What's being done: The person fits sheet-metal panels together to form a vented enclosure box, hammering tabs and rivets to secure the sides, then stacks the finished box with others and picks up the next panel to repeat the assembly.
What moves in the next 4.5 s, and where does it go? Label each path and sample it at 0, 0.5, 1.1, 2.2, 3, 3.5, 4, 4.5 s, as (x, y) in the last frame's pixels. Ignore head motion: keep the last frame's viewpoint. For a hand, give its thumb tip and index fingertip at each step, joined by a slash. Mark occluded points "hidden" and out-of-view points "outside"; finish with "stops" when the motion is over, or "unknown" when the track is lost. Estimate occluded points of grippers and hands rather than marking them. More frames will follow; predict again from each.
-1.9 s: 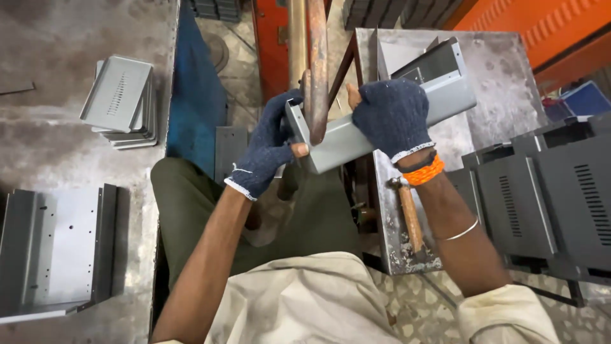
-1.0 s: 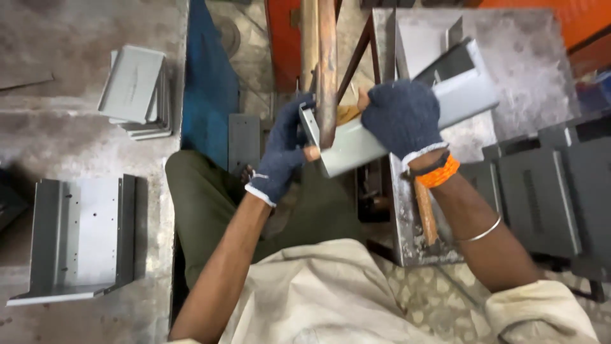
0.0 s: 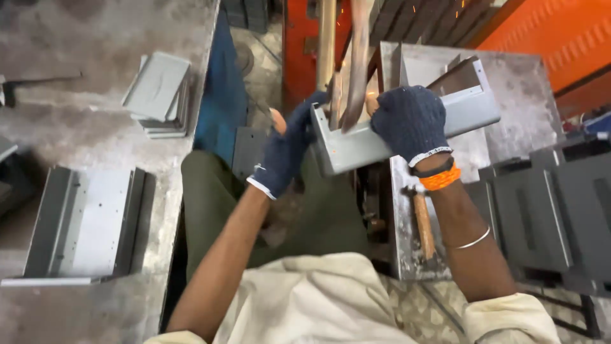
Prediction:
grey vented enclosure box: (406, 119) (346, 183) (269, 90) (268, 88) (271, 86) (270, 90) (266, 92) (277, 79)
left hand: (276, 107)/(319, 97) (287, 153)/(274, 183) (319, 99)/(306, 96) (322, 85)/(306, 90) (324, 94)/(314, 91) (325, 93)/(313, 90) (327, 101)/(315, 100) (334, 90)/(322, 86)
right hand: (376, 108)/(385, 112) (431, 176)/(400, 166) (341, 141)/(360, 97) (337, 152)/(362, 107) (345, 146)/(362, 104) (342, 147)/(359, 102) (346, 146)/(363, 109) (362, 118)/(366, 97)

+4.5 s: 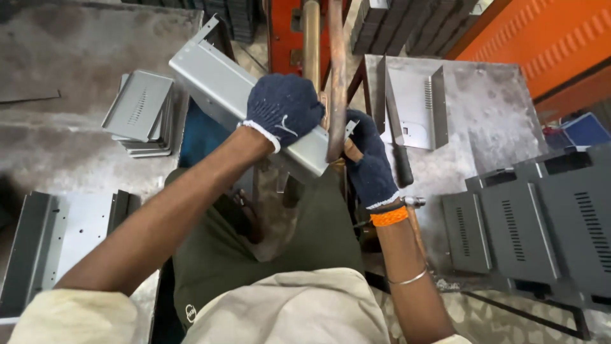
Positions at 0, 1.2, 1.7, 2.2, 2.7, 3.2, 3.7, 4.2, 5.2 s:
grey vented enclosure box: (258, 103) (244, 179) (256, 201) (267, 206) (288, 225) outside outside outside hidden
ball-peen hammer with wooden handle: (416, 229) (413, 214) (371, 264) (383, 264) (404, 219) (405, 215) stops
stack of grey vented enclosure boxes: (535, 229) (535, 229) (535, 229) (535, 229) (535, 229) (535, 229) (535, 229) (535, 229) outside
left hand: (317, 110)/(305, 106) (297, 164)/(283, 178) (290, 175)/(286, 194) (296, 180)/(292, 199) (322, 203)/(309, 230) outside outside/(541, 334) outside outside
right hand: (345, 138)/(349, 116) (400, 205)/(421, 202) (370, 253)/(369, 258) (380, 250)/(377, 255) (401, 218)/(407, 201) outside outside outside (466, 240)/(489, 261)

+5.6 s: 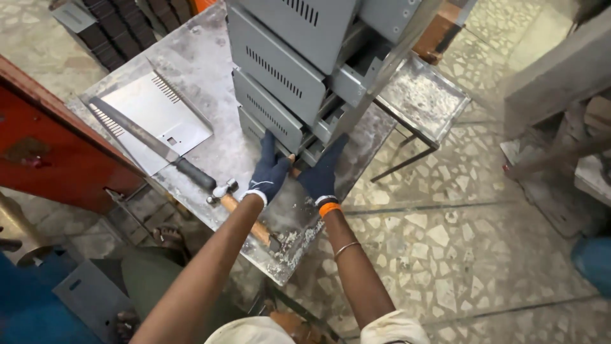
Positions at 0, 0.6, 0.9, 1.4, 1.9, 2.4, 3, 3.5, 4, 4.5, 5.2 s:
ball-peen hammer with wooden handle: (244, 218) (244, 218) (244, 218) (237, 191) (262, 209) stops
stack of grey vented enclosure boxes: (305, 72) (276, 43) (272, 27) (112, 149) stops
left hand: (295, 152)/(271, 129) (290, 150)/(275, 116) (286, 158)/(268, 125) (147, 265)/(147, 262) outside outside outside outside outside outside outside
right hand: (291, 167)/(346, 136) (277, 128)/(326, 97) (275, 110)/(313, 86) (209, 195)/(218, 196) outside outside outside outside outside outside outside/(39, 337)

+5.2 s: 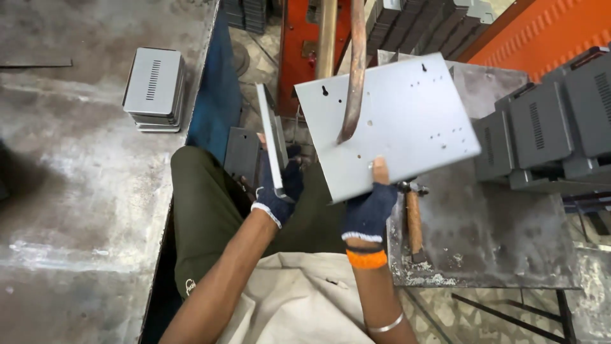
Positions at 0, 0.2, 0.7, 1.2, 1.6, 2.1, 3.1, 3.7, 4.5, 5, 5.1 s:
grey bent chassis panel with holes: (387, 124) (390, 124) (390, 126) (394, 121) (396, 86) (392, 80) (396, 88) (384, 103) (388, 96) (388, 85) (391, 87)
small grey vented side panel: (273, 141) (291, 148) (304, 144) (308, 134) (311, 100) (312, 96) (317, 108) (338, 167) (362, 167) (358, 167) (364, 165)
left hand: (290, 145)/(291, 142) (282, 152)/(303, 162) (297, 126)/(304, 148) (332, 190)/(297, 125) (332, 155)/(295, 93) (335, 155)/(296, 87) (334, 156)/(300, 91) (297, 121)/(303, 98) (318, 122)/(333, 114) stops
right hand: (382, 148)/(381, 153) (363, 157)/(372, 152) (362, 170)/(364, 160) (372, 150)/(379, 148) (374, 116)/(378, 120) (375, 118)/(378, 120) (374, 123)/(384, 119) (403, 139)/(403, 133) (420, 135)/(419, 130) (421, 141)/(416, 129) (423, 131)/(425, 120)

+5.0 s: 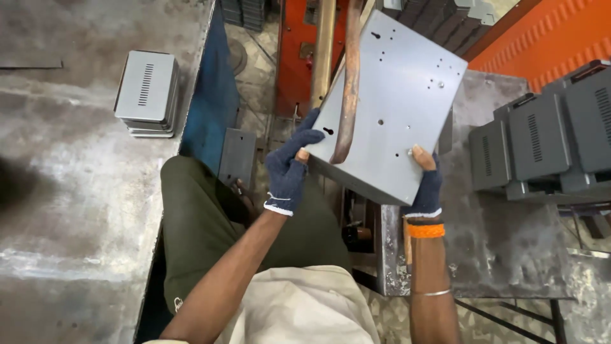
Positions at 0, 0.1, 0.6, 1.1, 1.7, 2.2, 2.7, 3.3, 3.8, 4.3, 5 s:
grey bent chassis panel with holes: (387, 105) (390, 106) (383, 93) (365, 87) (346, 92) (329, 86) (370, 129) (354, 130) (351, 138) (349, 149) (346, 148)
small grey vented side panel: (355, 183) (362, 182) (380, 174) (349, 166) (318, 170) (300, 157) (310, 172) (310, 180) (310, 190) (312, 200) (304, 193)
ball-peen hammer with wooden handle: (408, 244) (408, 244) (408, 244) (408, 244) (408, 244) (408, 244) (408, 244) (429, 228) (451, 341) (416, 293) (395, 294)
left hand: (311, 141)/(327, 134) (314, 142)/(328, 134) (328, 160)/(333, 137) (302, 152)/(289, 121) (275, 149)/(266, 121) (262, 136)/(250, 111) (325, 183)/(312, 142) (326, 183)/(297, 162) (328, 188)/(298, 170) (329, 188)/(296, 173) (292, 171)/(294, 184)
right hand: (420, 154)/(415, 141) (423, 144)/(424, 132) (428, 121)/(423, 114) (409, 119)/(402, 114) (385, 130)/(378, 118) (374, 122)/(373, 107) (355, 169)/(362, 157) (397, 216)/(405, 204) (378, 237)/(385, 223) (374, 228)/(371, 214) (372, 226)/(367, 227)

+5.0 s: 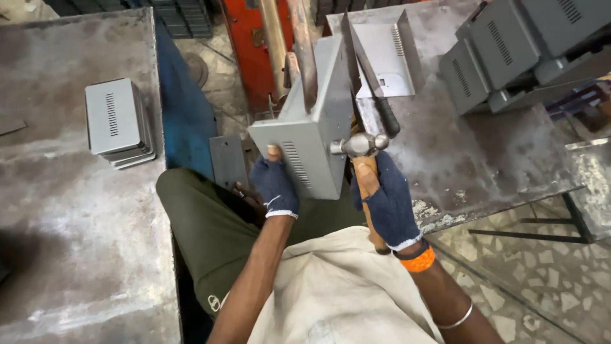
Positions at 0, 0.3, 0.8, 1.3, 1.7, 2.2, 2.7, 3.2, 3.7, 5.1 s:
grey bent chassis panel with holes: (323, 105) (303, 75) (287, 70) (288, 70) (303, 98) (330, 149) (368, 95) (374, 92) (376, 86) (376, 104)
small grey vented side panel: (296, 161) (268, 127) (259, 119) (261, 121) (277, 139) (292, 127) (294, 121) (298, 124) (301, 126) (290, 143)
ball-peen hammer with wooden handle: (368, 183) (382, 170) (368, 140) (356, 159) (391, 170) (402, 174) (415, 179) stops
left hand: (278, 143)/(284, 155) (227, 99)/(265, 112) (222, 120)/(245, 114) (223, 122)/(244, 113) (254, 121)/(268, 133) (293, 109)/(273, 92) (306, 125)/(282, 81) (313, 131)/(289, 85) (313, 133)/(289, 91) (254, 129)/(284, 96)
right hand: (361, 164)/(358, 168) (358, 172)/(376, 161) (357, 152)/(357, 127) (349, 156)/(360, 152) (382, 168)/(389, 154) (378, 116)/(375, 101) (337, 79)/(355, 92) (340, 82)/(356, 90) (338, 86)/(354, 90) (333, 102)/(351, 110)

